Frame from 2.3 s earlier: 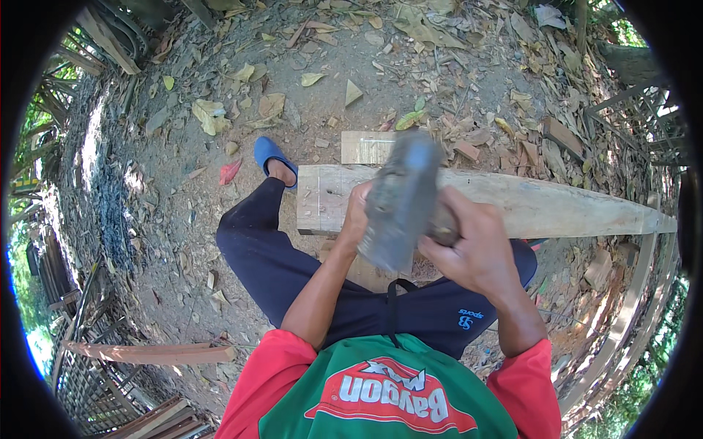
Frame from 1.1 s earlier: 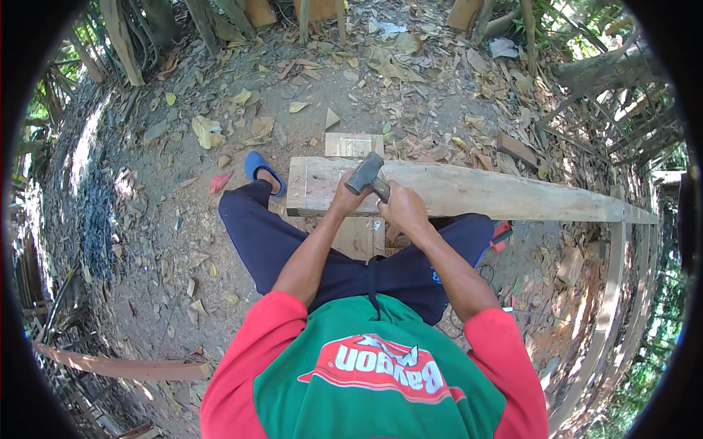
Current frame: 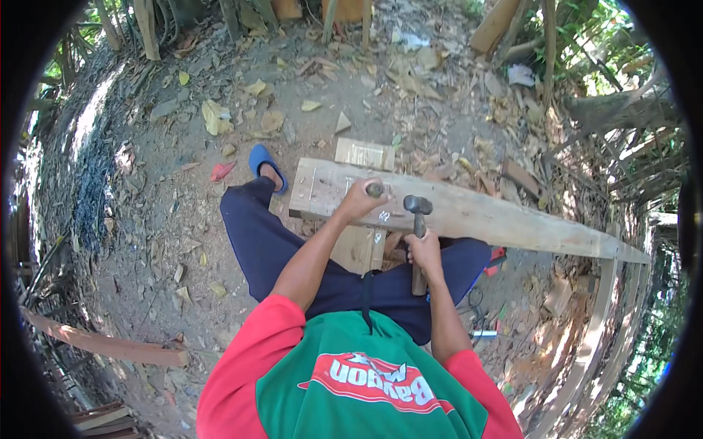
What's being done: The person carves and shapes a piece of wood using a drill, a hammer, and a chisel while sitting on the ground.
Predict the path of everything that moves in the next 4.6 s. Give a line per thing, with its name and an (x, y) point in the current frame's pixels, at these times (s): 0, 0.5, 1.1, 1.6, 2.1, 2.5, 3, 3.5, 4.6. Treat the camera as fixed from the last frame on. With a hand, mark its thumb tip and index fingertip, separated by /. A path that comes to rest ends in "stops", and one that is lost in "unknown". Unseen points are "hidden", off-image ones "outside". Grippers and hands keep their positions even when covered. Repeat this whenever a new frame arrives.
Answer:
small sledgehammer with wooden handle: (418, 225) (412, 244) (410, 239) (407, 234) (405, 220) (404, 224) (455, 181) (371, 186) (648, 171)
chisel with green handle: (375, 190) (351, 170) (353, 157) (362, 169) (362, 158) (356, 165) (348, 185) hidden (364, 184)
left hand: (388, 194)/(380, 192) (371, 175)/(362, 177) (380, 164)/(368, 160) (383, 174)/(371, 173) (386, 168)/(369, 164) (377, 180)/(366, 177) (371, 190)/(362, 189) (369, 189)/(367, 179) (378, 197)/(370, 192)
right hand: (408, 238)/(411, 240) (403, 254)/(411, 252) (402, 248)/(409, 244) (398, 243)/(407, 241) (397, 228)/(408, 226) (396, 233)/(408, 231) (432, 198)/(437, 188) (372, 214)/(379, 203) (663, 153)/(642, 153)

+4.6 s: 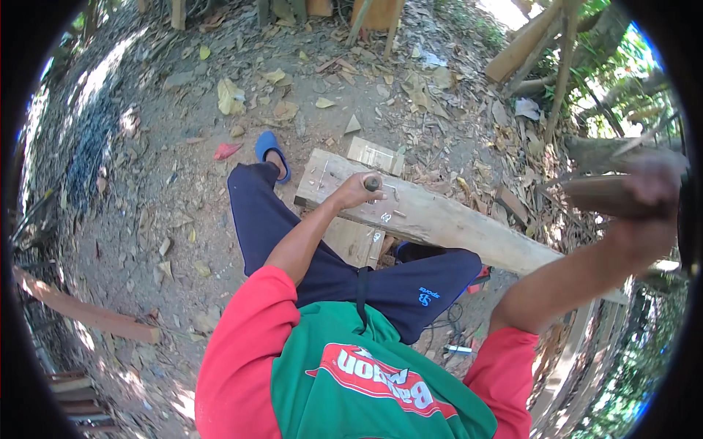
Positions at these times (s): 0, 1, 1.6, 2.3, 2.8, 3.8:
small sledgehammer with wooden handle: (632, 189) (416, 240) (416, 234) (418, 239) (473, 186) (515, 189)
chisel with green handle: (372, 183) (364, 194) (352, 114) (373, 170) (382, 172) (369, 164)
left hand: (385, 197)/(377, 191) (379, 204)/(369, 200) (370, 121)/(361, 109) (396, 177)/(386, 177) (401, 186)/(391, 183) (389, 174)/(378, 173)
right hand: (646, 176)/(628, 175) (406, 249)/(410, 250) (406, 242)/(410, 246) (407, 247)/(413, 248) (447, 197)/(454, 196) (479, 196)/(489, 194)

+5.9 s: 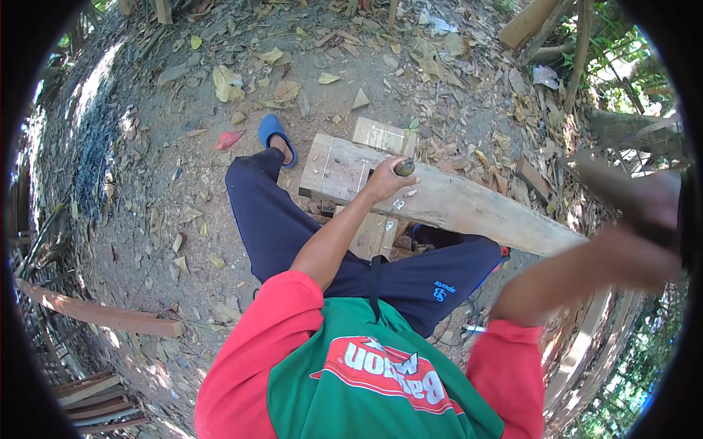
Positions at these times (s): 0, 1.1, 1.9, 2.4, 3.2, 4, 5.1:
small sledgehammer with wooden handle: (637, 203) (443, 201) stops
chisel with green handle: (403, 169) (383, 157) (446, 216) (437, 220) (439, 219) (435, 218) (429, 217)
left hand: (417, 184)/(410, 172) (405, 166)/(394, 168) (389, 161)/(381, 155) (364, 178)/(360, 172) (364, 175)/(358, 171) (366, 168)/(365, 162) (366, 124)/(368, 107)
right hand: (674, 198)/(664, 187) (452, 208)/(454, 205) (442, 209)/(441, 208) (436, 213)/(434, 213) (438, 211)/(435, 213) (434, 209)/(430, 211) (425, 209)/(422, 210)

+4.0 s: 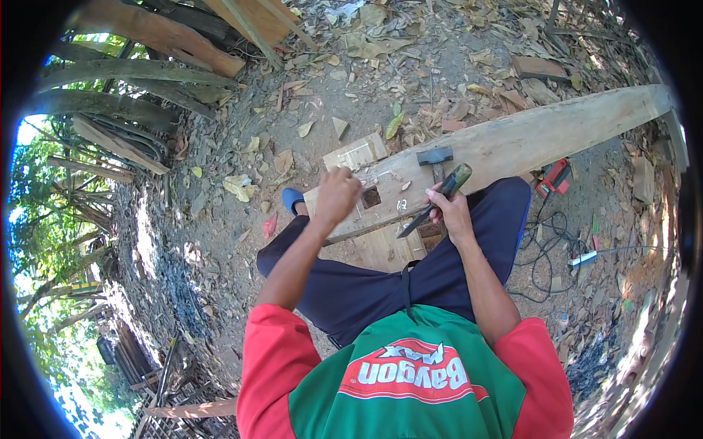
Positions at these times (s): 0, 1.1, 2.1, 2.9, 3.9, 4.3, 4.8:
chisel with green handle: (439, 196) (435, 199) (474, 194) (385, 215) stops
left hand: (359, 194)/(355, 189) (327, 163)/(318, 150) (293, 133)/(276, 122) (320, 196)/(323, 206) stops
right hand: (431, 191)/(432, 192) (424, 195)/(426, 197) (466, 188)/(469, 186) (374, 219)/(371, 207) stops

